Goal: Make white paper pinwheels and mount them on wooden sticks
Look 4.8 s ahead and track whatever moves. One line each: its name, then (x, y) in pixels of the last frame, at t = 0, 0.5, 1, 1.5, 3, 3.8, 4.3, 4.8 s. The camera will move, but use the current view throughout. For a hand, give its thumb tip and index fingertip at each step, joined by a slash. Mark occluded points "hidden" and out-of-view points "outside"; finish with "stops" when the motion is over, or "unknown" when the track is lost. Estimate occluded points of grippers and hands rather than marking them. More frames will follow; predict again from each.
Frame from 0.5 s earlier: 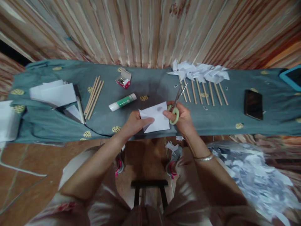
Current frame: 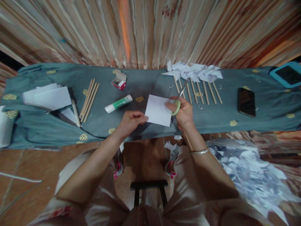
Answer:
white paper square: (159, 110) (162, 102) (140, 102) (131, 96) (132, 98) stops
green-handled scissors: (178, 99) (184, 94) (162, 102) (149, 122) stops
left hand: (149, 118)/(144, 124) (147, 112)/(147, 114) (139, 102)/(140, 100) (129, 97)/(134, 94) (131, 99)/(135, 95) (132, 101)/(137, 96) (133, 102)/(137, 97) (130, 100)/(135, 96)
right hand: (165, 103)/(170, 101) (168, 98)/(174, 96) (154, 101)/(155, 105) (144, 129)/(145, 131) (142, 133)/(145, 130) stops

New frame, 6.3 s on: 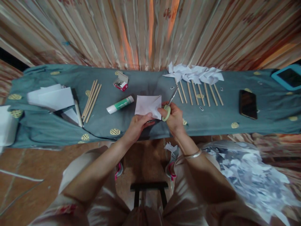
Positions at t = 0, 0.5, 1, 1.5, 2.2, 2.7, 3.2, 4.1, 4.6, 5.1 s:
white paper square: (149, 107) (134, 99) (133, 99) (134, 100) (135, 100) (137, 102) (138, 102) (133, 101) (146, 112) (150, 113)
green-handled scissors: (169, 105) (158, 115) (151, 124) (151, 124) (150, 123) (150, 122) (150, 122) (167, 120) (170, 107) (168, 105)
left hand: (152, 111)/(155, 114) (135, 102)/(136, 101) (134, 101)/(138, 99) (136, 102)/(138, 101) (136, 103)/(138, 101) (137, 105)/(141, 103) (138, 105)/(141, 103) (134, 104)/(134, 103) (153, 121)/(148, 117) (140, 120)/(143, 117)
right hand: (157, 107)/(162, 105) (150, 117)/(152, 119) (145, 132)/(149, 132) (145, 132)/(148, 132) (145, 133)/(148, 131) (145, 132)/(148, 130) (144, 132)/(149, 130) (163, 126)/(167, 119) (172, 112)/(173, 106) (172, 107)/(170, 107)

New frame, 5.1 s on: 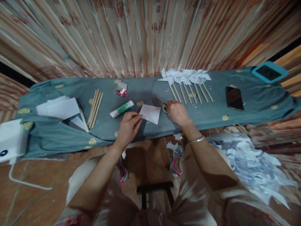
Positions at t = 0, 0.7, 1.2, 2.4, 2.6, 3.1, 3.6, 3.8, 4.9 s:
green and white glue stick: (123, 108) (123, 108) (123, 108) (123, 108) (123, 108) (123, 108) (127, 108) (133, 112) (161, 103)
white glue stick cap: (114, 114) (114, 114) (114, 114) (114, 114) (114, 114) (114, 114) (120, 114) (122, 114) (130, 111)
left hand: (141, 121)/(144, 118) (142, 125)/(144, 123) (141, 126)/(144, 123) (143, 124)/(146, 119) (145, 122)/(148, 117) (147, 123)/(151, 120) (127, 117)/(129, 112) (127, 116)/(127, 108) (148, 119)/(150, 114)
right hand: (168, 107)/(167, 107) (152, 127)/(149, 127) (149, 125)/(145, 124) (157, 115)/(154, 116) (158, 113)/(154, 114) (142, 104)/(138, 104) (133, 110)/(129, 108) (137, 114)/(135, 109) (155, 105)/(160, 106)

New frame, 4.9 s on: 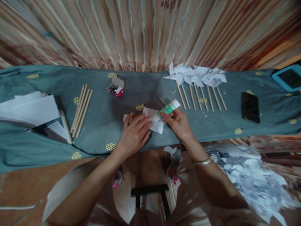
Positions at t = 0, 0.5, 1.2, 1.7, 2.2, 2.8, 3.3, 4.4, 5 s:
green and white glue stick: (166, 110) (162, 107) (156, 108) (157, 110) (161, 108) (157, 106) (154, 108) (156, 107) (176, 105)
right hand: (159, 113)/(164, 114) (155, 112)/(161, 113) (149, 116)/(155, 112) (152, 120)/(156, 114) (154, 118)/(158, 108) (150, 116)/(154, 111) (148, 117)/(153, 113) (150, 116)/(155, 112) (170, 107)/(171, 109)

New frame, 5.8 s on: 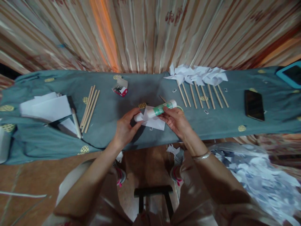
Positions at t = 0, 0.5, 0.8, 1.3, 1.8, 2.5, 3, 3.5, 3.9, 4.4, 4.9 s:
white paper square: (153, 119) (153, 119) (153, 119) (153, 119) (155, 117) (157, 124) stops
green and white glue stick: (162, 109) (156, 111) (154, 114) (140, 112) (130, 114) stops
white glue stick cap: (138, 117) (140, 117) (140, 119) (129, 120) (117, 120) stops
left hand: (142, 121)/(140, 110) (144, 121)/(142, 108) (144, 121)/(144, 110) (137, 120)/(136, 112) (147, 127)/(149, 121) (155, 135)/(156, 134) stops
right hand: (164, 107)/(163, 109) (158, 111)/(159, 110) (154, 113)/(156, 112) (155, 117)/(155, 111) (162, 124)/(155, 123) (161, 134)/(160, 135) (160, 129)/(159, 132) (159, 129)/(160, 131) (160, 132)/(160, 132) (160, 133)/(156, 129) (162, 134)/(155, 130)

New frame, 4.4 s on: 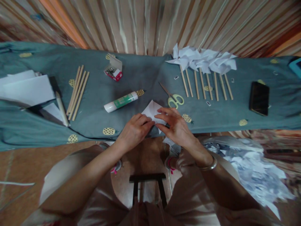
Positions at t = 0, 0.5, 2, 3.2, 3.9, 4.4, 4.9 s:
green and white glue stick: (123, 101) (123, 101) (123, 101) (137, 100) (180, 102) (168, 102) (165, 101)
white glue stick cap: (109, 107) (109, 107) (109, 107) (125, 111) (144, 117) hidden hidden
left hand: (151, 126)/(155, 124) (152, 127)/(155, 124) (147, 120)/(148, 119) (135, 108)/(135, 104) (145, 120)/(150, 112) (147, 127)/(155, 123) (147, 127)/(155, 124)
right hand: (157, 123)/(153, 119) (159, 125)/(151, 121) (163, 121)/(157, 118) (156, 114)/(154, 108) (176, 99)/(174, 105) (157, 110)/(163, 106) (155, 110)/(160, 102)

